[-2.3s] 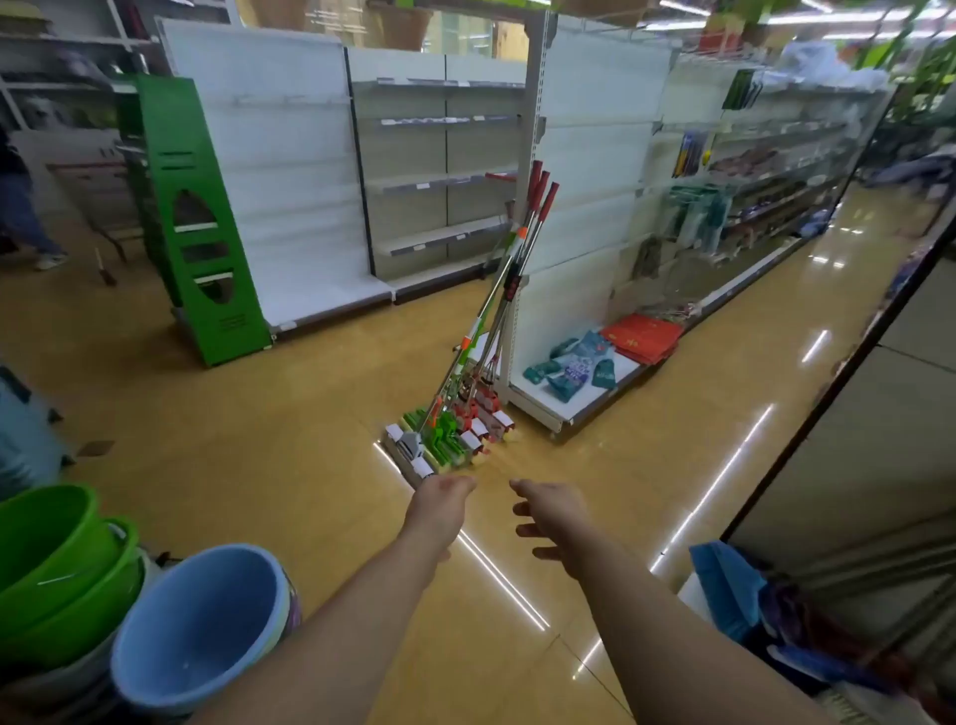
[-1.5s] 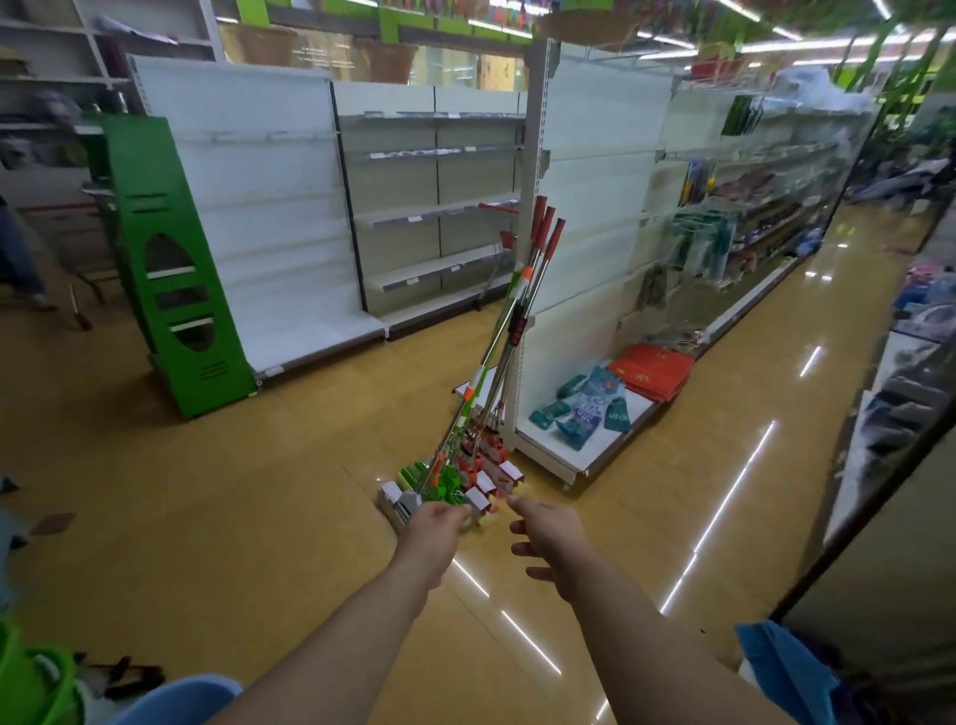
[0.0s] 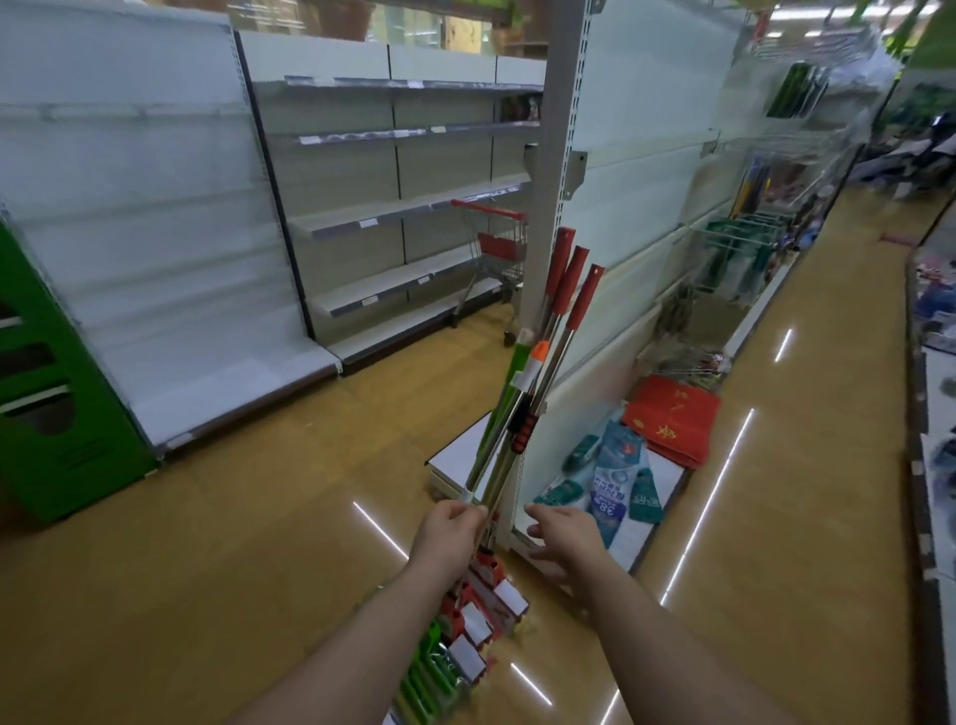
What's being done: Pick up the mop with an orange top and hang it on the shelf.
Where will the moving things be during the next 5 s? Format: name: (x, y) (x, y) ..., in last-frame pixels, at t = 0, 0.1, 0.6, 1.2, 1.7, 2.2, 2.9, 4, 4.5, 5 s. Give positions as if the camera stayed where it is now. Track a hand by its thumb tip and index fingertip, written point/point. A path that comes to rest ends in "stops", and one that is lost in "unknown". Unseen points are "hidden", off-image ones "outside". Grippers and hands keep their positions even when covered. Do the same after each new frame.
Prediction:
mop with orange top: (480, 490) (480, 490) (480, 490) (480, 490) (449, 517) (423, 534) (364, 596) (706, 596) (787, 487) (788, 395)
left hand: (480, 505)/(475, 509) (477, 484)/(473, 490) (491, 417)/(485, 426) (494, 401)/(487, 403) (490, 426)/(488, 415) (459, 438)/(467, 432) (372, 490)/(382, 489) (785, 430)/(794, 429) (866, 341)/(866, 342) (874, 260)/(868, 262)
right hand: (529, 507)/(529, 523) (521, 484)/(524, 503) (519, 408)/(520, 418) (508, 386)/(516, 397) (500, 385)/(507, 394) (464, 399)/(467, 400) (366, 443)/(372, 446) (839, 358)/(789, 360) (887, 280)/(873, 286) (884, 215)/(875, 219)

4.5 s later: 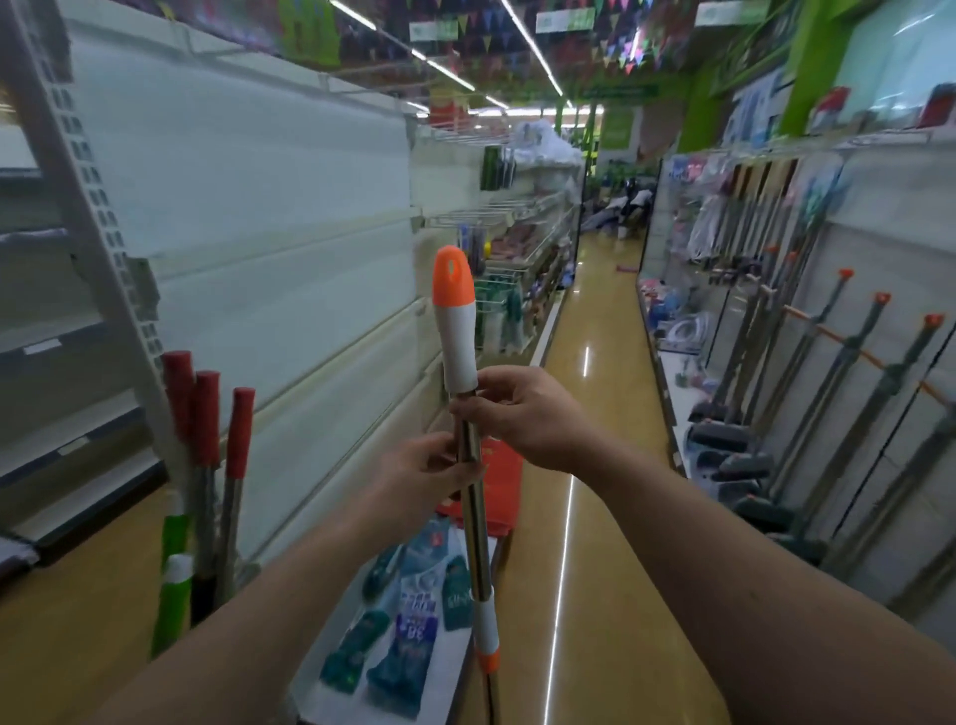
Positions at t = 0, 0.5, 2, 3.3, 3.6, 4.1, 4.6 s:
mop with orange top: (487, 643) (496, 491) (507, 338) (501, 293) (498, 288) (489, 287) (483, 285)
left hand: (476, 464)/(482, 461) (509, 338)/(507, 340) (509, 236)/(503, 242) (501, 195)/(496, 201) (498, 188)/(495, 194) (487, 190)/(482, 196) (479, 191)/(477, 198)
right hand: (453, 397)/(451, 402) (497, 293)/(495, 297) (502, 204)/(498, 210) (504, 162)/(500, 169) (501, 155)/(498, 163) (491, 156)/(488, 164) (484, 159)/(481, 165)

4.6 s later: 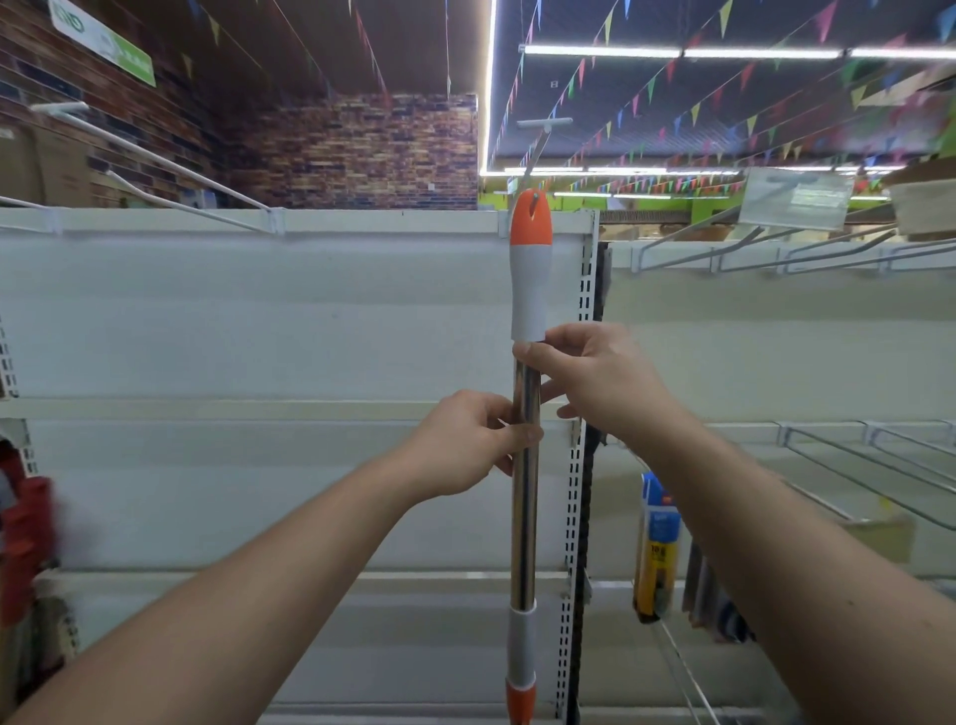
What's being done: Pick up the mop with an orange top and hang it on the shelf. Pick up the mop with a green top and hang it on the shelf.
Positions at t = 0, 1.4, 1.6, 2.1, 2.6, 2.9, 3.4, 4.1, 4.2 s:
mop with orange top: (521, 676) (495, 569) (497, 565) (505, 567) (505, 567) (505, 567) (505, 567) hidden hidden
left hand: (533, 424)/(529, 438) (510, 377)/(507, 394) (509, 376)/(506, 392) (501, 423)/(494, 424) (397, 519)/(397, 525) (282, 594)/(285, 601) outside outside outside
right hand: (516, 342)/(517, 356) (496, 322)/(501, 340) (498, 321)/(500, 336) (509, 372)/(514, 380) (451, 497)/(456, 505) (349, 554)/(356, 563) (12, 664)/(47, 665) outside outside

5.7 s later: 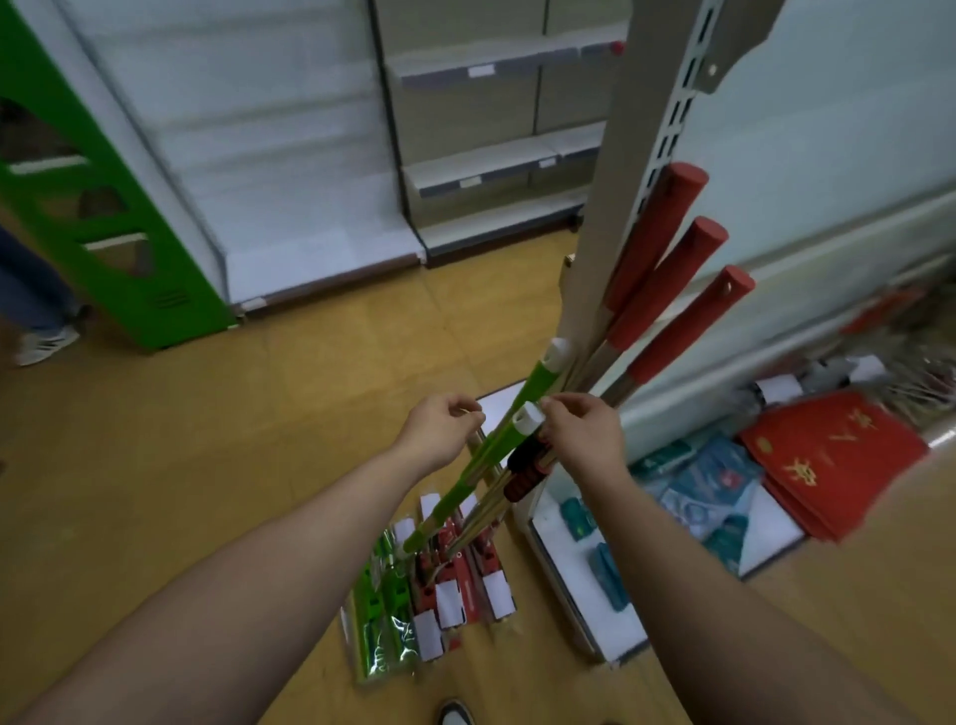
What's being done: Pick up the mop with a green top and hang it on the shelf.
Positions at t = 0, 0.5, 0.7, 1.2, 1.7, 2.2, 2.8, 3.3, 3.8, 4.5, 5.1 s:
green sponge mop with white tip: (454, 498) (454, 498) (452, 512) (445, 516) (430, 523) (368, 543) (353, 585) (490, 632) outside outside outside
left hand: (483, 408)/(482, 410) (482, 460)/(482, 438) (480, 476)/(482, 454) (472, 478)/(481, 461) (416, 502)/(424, 490) (371, 518)/(376, 509) (349, 537)/(353, 519) (563, 631)/(556, 622) outside outside outside
right hand: (543, 394)/(546, 399) (534, 414)/(535, 430) (521, 432)/(517, 447) (493, 431)/(510, 433) (414, 450)/(436, 446) (365, 457)/(389, 455) (310, 444)/(338, 426) (550, 548)/(560, 477) unknown

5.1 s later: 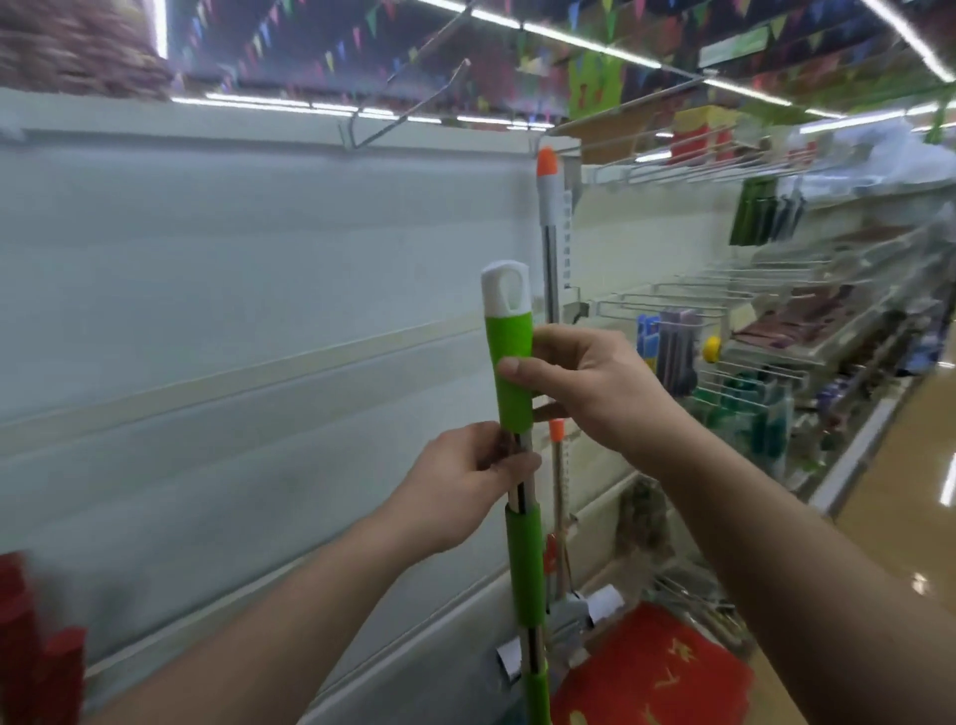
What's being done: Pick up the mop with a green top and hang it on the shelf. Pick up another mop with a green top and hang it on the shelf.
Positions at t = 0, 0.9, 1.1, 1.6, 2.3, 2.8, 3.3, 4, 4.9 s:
green sponge mop with white tip: (532, 643) (517, 479) (511, 471) (513, 472) (483, 463) (442, 447) (419, 434) (413, 425) (410, 422)
left hand: (536, 450)/(529, 456) (501, 284)/(492, 301) (500, 259)/(492, 274) (504, 240)/(496, 259) (459, 254)/(459, 273) (420, 257)/(419, 278) (399, 255)/(400, 275) (390, 263)/(387, 278) (450, 454)/(417, 455)
right hand: (507, 364)/(500, 353) (482, 201)/(469, 212) (481, 169)/(468, 185) (487, 139)/(477, 156) (432, 180)/(423, 198) (399, 192)/(391, 208) (373, 197)/(370, 211) (373, 211)/(371, 220) (500, 416)/(506, 425)

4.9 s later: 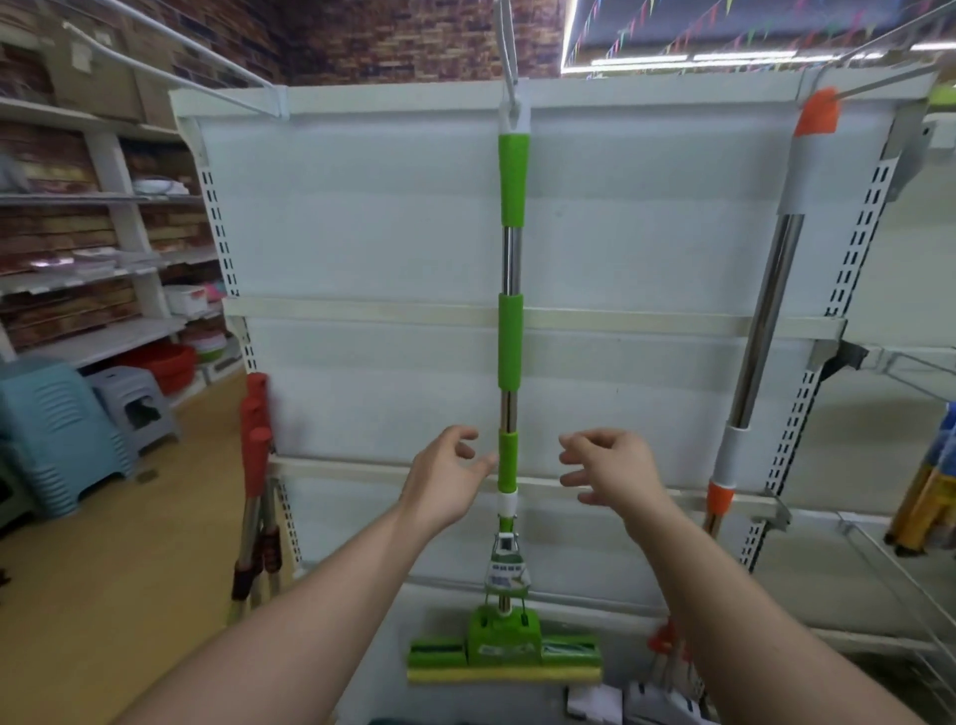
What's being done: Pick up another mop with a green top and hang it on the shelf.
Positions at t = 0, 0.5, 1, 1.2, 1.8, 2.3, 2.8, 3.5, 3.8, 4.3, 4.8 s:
green sponge mop with white tip: hidden (229, 579) (229, 579) (229, 579) (229, 579) (229, 579) (229, 579) (229, 579) (229, 579) (226, 555) (187, 547)
left hand: (494, 448)/(475, 434) (355, 548)/(348, 541) (75, 639)/(80, 635) outside outside (61, 502)/(67, 499) (164, 467)/(171, 468) (223, 490)/(238, 488) (240, 508)/(270, 496) (228, 512)/(237, 515) (176, 518)/(187, 519)
right hand: (564, 437)/(562, 449) (430, 512)/(430, 525) (200, 573)/(210, 573) (101, 594)/(114, 595) (40, 546)/(52, 549) (156, 487)/(163, 491) (202, 467)/(203, 470) (216, 491)/(213, 490) (209, 495)/(211, 496) (226, 481)/(236, 500) (177, 459)/(193, 475)

